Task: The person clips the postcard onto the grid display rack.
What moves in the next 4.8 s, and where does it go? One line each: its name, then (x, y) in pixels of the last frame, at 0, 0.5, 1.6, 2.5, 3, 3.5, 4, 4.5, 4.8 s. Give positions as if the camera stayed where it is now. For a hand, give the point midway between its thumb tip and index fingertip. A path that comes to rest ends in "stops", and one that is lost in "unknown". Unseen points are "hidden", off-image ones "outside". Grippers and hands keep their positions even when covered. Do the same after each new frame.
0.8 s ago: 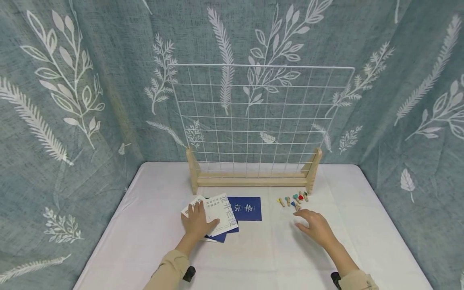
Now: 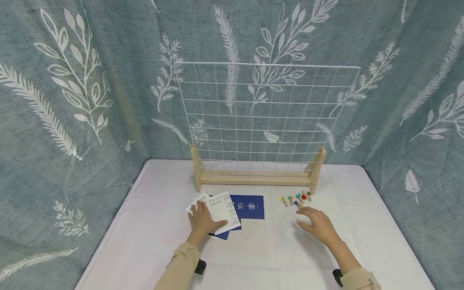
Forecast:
white postcard with large pale purple characters: (221, 213) (216, 212) (216, 211) (217, 212) (222, 214) (226, 212) (229, 213) stops
left hand: (205, 209) (202, 209) (201, 211) (201, 211) (207, 212) (209, 211) (211, 211) (214, 210) (215, 210)
right hand: (285, 215) (285, 217) (285, 213) (282, 207) (280, 204) (278, 203) (277, 200) (276, 197) (275, 201)

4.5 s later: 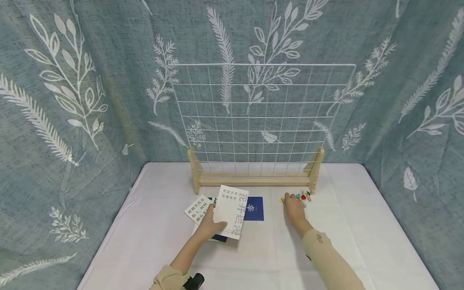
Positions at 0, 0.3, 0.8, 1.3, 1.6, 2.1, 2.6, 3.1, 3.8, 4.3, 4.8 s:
white postcard with large pale purple characters: (230, 212) (232, 213) (227, 213) (226, 212) (224, 208) (226, 203) (222, 193) (217, 186) (204, 168) (199, 153) (197, 140)
wooden clip with yellow heart: (283, 200) (281, 201) (280, 202) (281, 201) (278, 201) (279, 197) (279, 196) (279, 192) (273, 185) (274, 177) (263, 172)
left hand: (213, 211) (215, 211) (210, 212) (209, 210) (208, 208) (210, 203) (206, 195) (201, 187) (188, 170) (182, 157) (179, 145)
right hand: (275, 195) (274, 199) (274, 201) (274, 201) (272, 200) (267, 194) (266, 194) (265, 191) (261, 184) (261, 177) (252, 173)

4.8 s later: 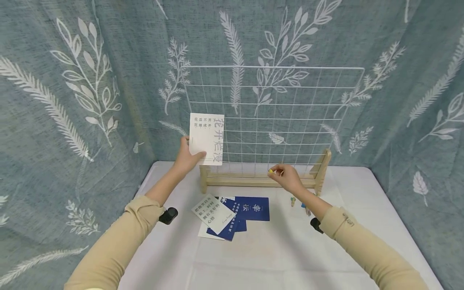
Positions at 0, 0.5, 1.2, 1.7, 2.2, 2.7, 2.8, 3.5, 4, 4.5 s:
white postcard with large pale purple characters: (207, 139) (200, 127) (198, 107) (198, 105) (204, 103) (206, 103) (206, 102) stops
wooden clip with yellow heart: (271, 172) (262, 161) (251, 122) (248, 102) (237, 81) (232, 76) (230, 74) (223, 76) stops
left hand: (189, 144) (185, 133) (184, 115) (185, 114) (191, 112) (194, 112) (195, 112) (195, 108) (195, 108) (191, 106)
right hand: (259, 173) (249, 162) (242, 122) (239, 104) (231, 83) (225, 76) (224, 76) (218, 75) stops

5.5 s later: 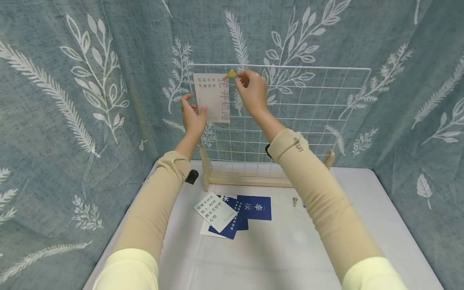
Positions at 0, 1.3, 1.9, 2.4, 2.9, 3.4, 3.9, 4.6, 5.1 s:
left hand: (191, 102) (195, 110) (205, 124) (212, 134) (205, 149) (197, 164) (198, 186) (198, 199) (197, 206)
right hand: (228, 80) (254, 97) (270, 109) (283, 127) (297, 155) (300, 178) (303, 192) (297, 200) (301, 204)

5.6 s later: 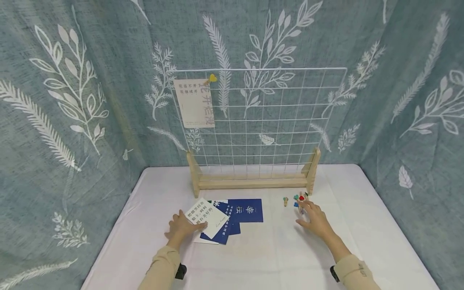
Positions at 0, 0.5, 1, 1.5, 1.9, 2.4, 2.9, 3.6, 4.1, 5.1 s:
white postcard with four lines of dark text: (207, 217) (207, 217) (207, 217) (208, 217) (208, 217) (206, 217) (210, 213) (218, 213) (223, 213) (236, 208)
left hand: (186, 215) (187, 218) (187, 218) (187, 218) (187, 218) (186, 217) (191, 210) (200, 207) (204, 207) (220, 211)
right hand: (287, 208) (285, 211) (286, 209) (288, 209) (287, 209) (287, 206) (283, 202) (279, 196) (277, 196) (271, 200)

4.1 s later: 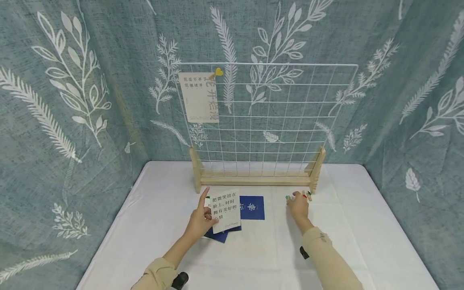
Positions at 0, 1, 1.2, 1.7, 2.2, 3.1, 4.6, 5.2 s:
white postcard with four lines of dark text: (225, 210) (238, 206) (239, 205) (239, 203) (240, 201) (239, 194) (244, 179) (244, 170)
wooden clip with gray-green heart: (288, 199) (286, 198) (287, 199) (289, 199) (290, 200) (286, 189) (282, 193) (279, 197)
left hand: (206, 203) (221, 208) (223, 207) (223, 205) (223, 203) (224, 196) (228, 182) (228, 174)
right hand: (279, 195) (273, 199) (275, 201) (278, 201) (281, 197) (275, 189) (270, 192) (269, 194)

